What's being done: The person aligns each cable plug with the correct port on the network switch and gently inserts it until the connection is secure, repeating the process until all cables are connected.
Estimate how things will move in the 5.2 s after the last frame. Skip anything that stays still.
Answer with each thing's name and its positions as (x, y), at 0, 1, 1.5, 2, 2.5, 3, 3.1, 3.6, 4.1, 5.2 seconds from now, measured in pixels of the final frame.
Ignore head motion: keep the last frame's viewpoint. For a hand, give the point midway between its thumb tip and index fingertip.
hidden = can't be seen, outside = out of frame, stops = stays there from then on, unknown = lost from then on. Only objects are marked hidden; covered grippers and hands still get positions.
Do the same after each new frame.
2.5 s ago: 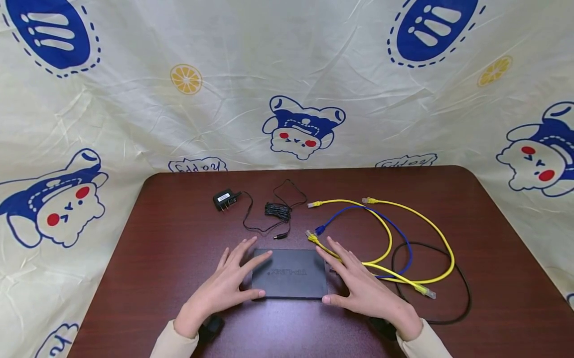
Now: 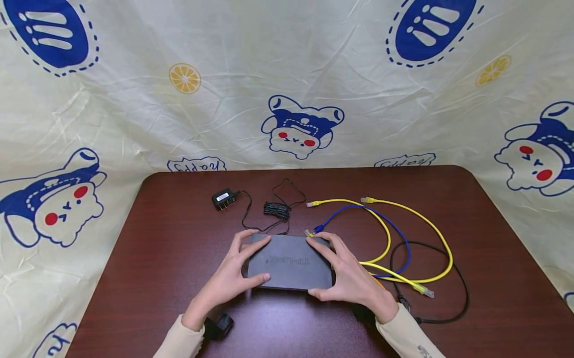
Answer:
dark gray network switch: (290, 262) (289, 244) (290, 250) (287, 258) (285, 261) (283, 250) (281, 248) (276, 248) (273, 251) (256, 253)
left hand: (281, 254) (276, 239) (272, 236) (267, 232) (269, 226) (278, 231) (279, 232) (279, 230) (281, 230) (265, 235)
right hand: (318, 264) (320, 251) (328, 248) (329, 255) (325, 266) (319, 267) (316, 267) (310, 266) (304, 265) (300, 254)

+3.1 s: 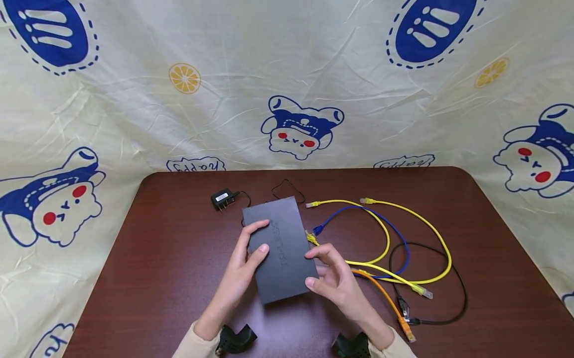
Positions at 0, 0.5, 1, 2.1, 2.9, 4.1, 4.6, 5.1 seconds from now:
dark gray network switch: (281, 249) (275, 248) (272, 252) (256, 254) (248, 258) (250, 259) (253, 260) (255, 263)
black power adapter cable with barrel plug: hidden hidden hidden (282, 235) (282, 235) (289, 229) (296, 230) (295, 229)
left hand: (279, 232) (278, 230) (281, 230) (265, 236) (256, 239) (259, 239) (262, 241) (264, 244)
right hand: (316, 267) (309, 267) (304, 266) (299, 255) (301, 237) (301, 226) (309, 225) (309, 226)

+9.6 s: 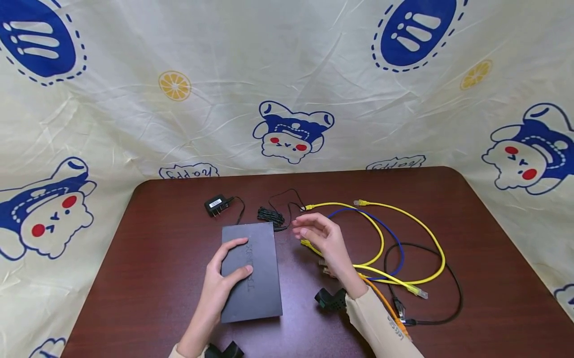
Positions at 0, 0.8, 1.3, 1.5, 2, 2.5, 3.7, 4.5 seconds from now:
short yellow ethernet cable: (378, 271) (378, 271) (378, 271) (378, 271) (378, 271) (378, 271) (393, 280) (371, 268)
right hand: (309, 224) (332, 223) (326, 234) (324, 237) (325, 240) (335, 246) (346, 262) (345, 249)

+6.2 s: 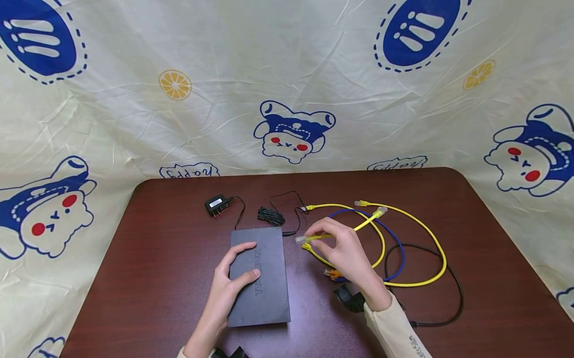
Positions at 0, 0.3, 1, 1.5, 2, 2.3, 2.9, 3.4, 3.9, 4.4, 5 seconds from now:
short yellow ethernet cable: (352, 231) (346, 229) (339, 230) (339, 231) (341, 236) (342, 237) (340, 236) (338, 233) (339, 228) (327, 230) (325, 229)
right hand: (318, 239) (312, 238) (310, 239) (308, 239) (307, 240) (307, 241) (304, 238) (305, 236) (313, 234) (332, 233) (348, 235)

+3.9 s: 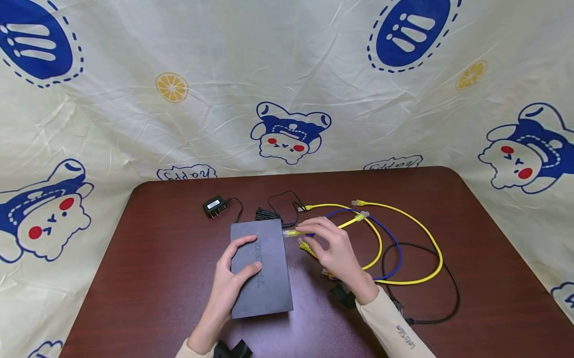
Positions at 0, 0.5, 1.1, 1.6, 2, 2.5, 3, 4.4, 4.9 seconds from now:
short yellow ethernet cable: (335, 227) (324, 229) stops
short orange ethernet cable: (326, 272) (326, 272) (326, 272) (326, 272) (326, 272) (336, 268) (339, 267) (354, 243) (345, 235)
right hand: (310, 233) (329, 232) (344, 234) (343, 247) (341, 265) (338, 271) (338, 273) (346, 247) (341, 241)

